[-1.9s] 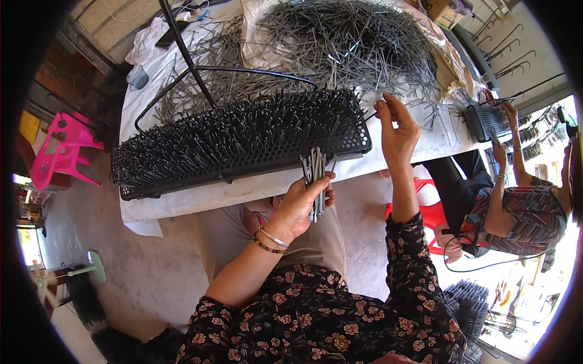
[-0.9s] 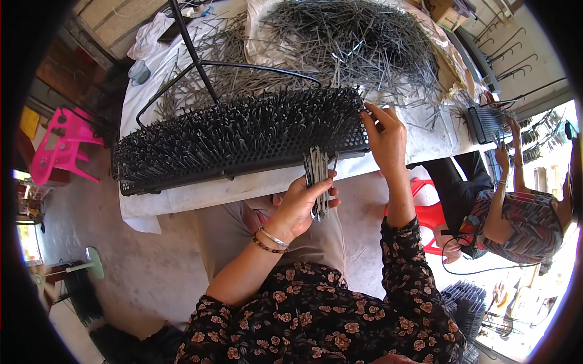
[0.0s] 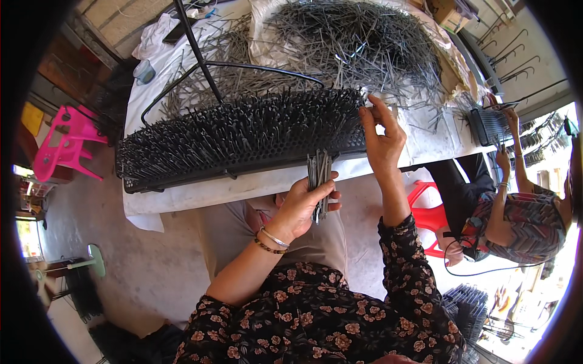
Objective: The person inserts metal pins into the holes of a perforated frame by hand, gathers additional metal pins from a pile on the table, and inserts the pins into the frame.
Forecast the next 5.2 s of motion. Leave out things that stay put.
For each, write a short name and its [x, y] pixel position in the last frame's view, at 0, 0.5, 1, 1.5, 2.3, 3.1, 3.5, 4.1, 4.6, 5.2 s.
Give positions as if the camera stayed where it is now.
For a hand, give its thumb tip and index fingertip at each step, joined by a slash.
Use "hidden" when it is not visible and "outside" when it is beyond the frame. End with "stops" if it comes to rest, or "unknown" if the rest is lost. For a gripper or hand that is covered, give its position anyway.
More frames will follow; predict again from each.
bundle of metal pins: [320, 182] [308, 185] [292, 190] [281, 204] [268, 203] [266, 208] [264, 209] stops
few thin metal pins: hidden hidden hidden hidden hidden [271, 187] [267, 155] [241, 148] [244, 151] [252, 150]
left hand: [332, 182]/[336, 177] [319, 185]/[324, 177] [302, 193]/[310, 183] [287, 201]/[298, 195] [268, 198]/[283, 192] [272, 206]/[284, 194] [268, 206]/[281, 197] [271, 206]/[281, 197] [266, 203]/[277, 195] unknown
right hand: [365, 111]/[370, 98] [350, 122]/[351, 111] [308, 169]/[308, 167] [304, 118]/[307, 105] [287, 121]/[287, 112] [263, 171]/[266, 167] [273, 120]/[273, 124] [242, 133]/[243, 123] [248, 139]/[246, 128] [261, 139]/[259, 130]

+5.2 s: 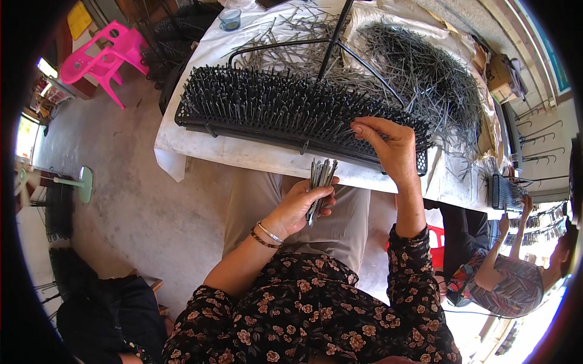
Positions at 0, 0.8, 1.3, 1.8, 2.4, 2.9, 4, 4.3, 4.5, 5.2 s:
bundle of metal pins: [320, 189] [320, 189] [321, 190] [322, 191] [323, 192] [332, 189] [327, 191] stops
few thin metal pins: hidden hidden hidden hidden hidden [345, 177] [352, 132] hidden hidden hidden
right hand: [360, 128]/[358, 120] [360, 118]/[358, 112] [346, 116]/[348, 107] [343, 122]/[345, 112] [341, 127]/[343, 115] [350, 157]/[350, 159] [363, 123]/[362, 115] [351, 129]/[351, 117] [355, 127]/[357, 118] [357, 123]/[359, 119]

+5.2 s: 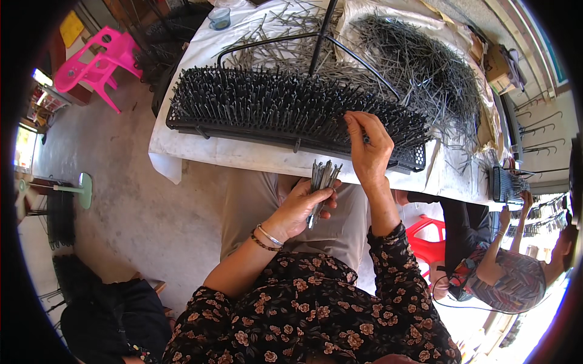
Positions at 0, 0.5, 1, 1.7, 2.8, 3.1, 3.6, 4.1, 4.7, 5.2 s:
bundle of metal pins: [322, 190] [319, 188] [322, 189] [323, 191] [323, 192] [323, 192] [327, 194] [328, 192] stops
few thin metal pins: hidden hidden [341, 178] [365, 127] hidden hidden hidden hidden hidden hidden
left hand: [331, 189]/[339, 186] [328, 184]/[338, 182] [333, 184]/[343, 181] [333, 187]/[342, 183] [332, 188]/[341, 185] [332, 189]/[342, 185] [336, 191]/[346, 188] [337, 189]/[348, 186] [343, 187]/[354, 182] [346, 191]/[353, 183]
right hand: [350, 119]/[352, 114] [353, 125]/[358, 120] [351, 154]/[349, 156] [375, 117]/[377, 113] [358, 129]/[360, 120] [358, 127]/[360, 118] [357, 125]/[361, 118] [360, 129]/[363, 123] [383, 138]/[382, 132] [380, 123]/[390, 110]

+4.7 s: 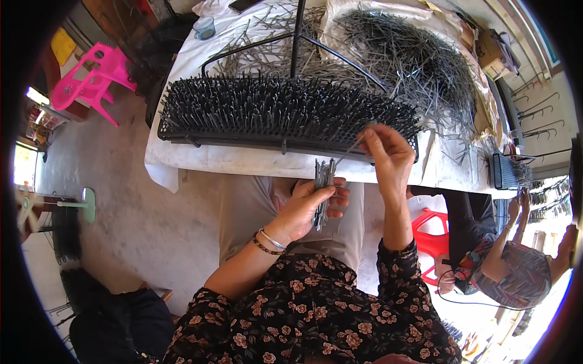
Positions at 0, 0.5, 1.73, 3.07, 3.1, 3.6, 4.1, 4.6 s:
few thin metal pins: hidden hidden [341, 174] [356, 126] [355, 126] [352, 125] hidden hidden
right hand: [369, 133]/[368, 127] [364, 118]/[373, 103] [352, 147]/[349, 149] [364, 110]/[366, 105] [365, 110]/[367, 105] [362, 115]/[364, 109] [356, 125]/[362, 118] [352, 130]/[355, 120]

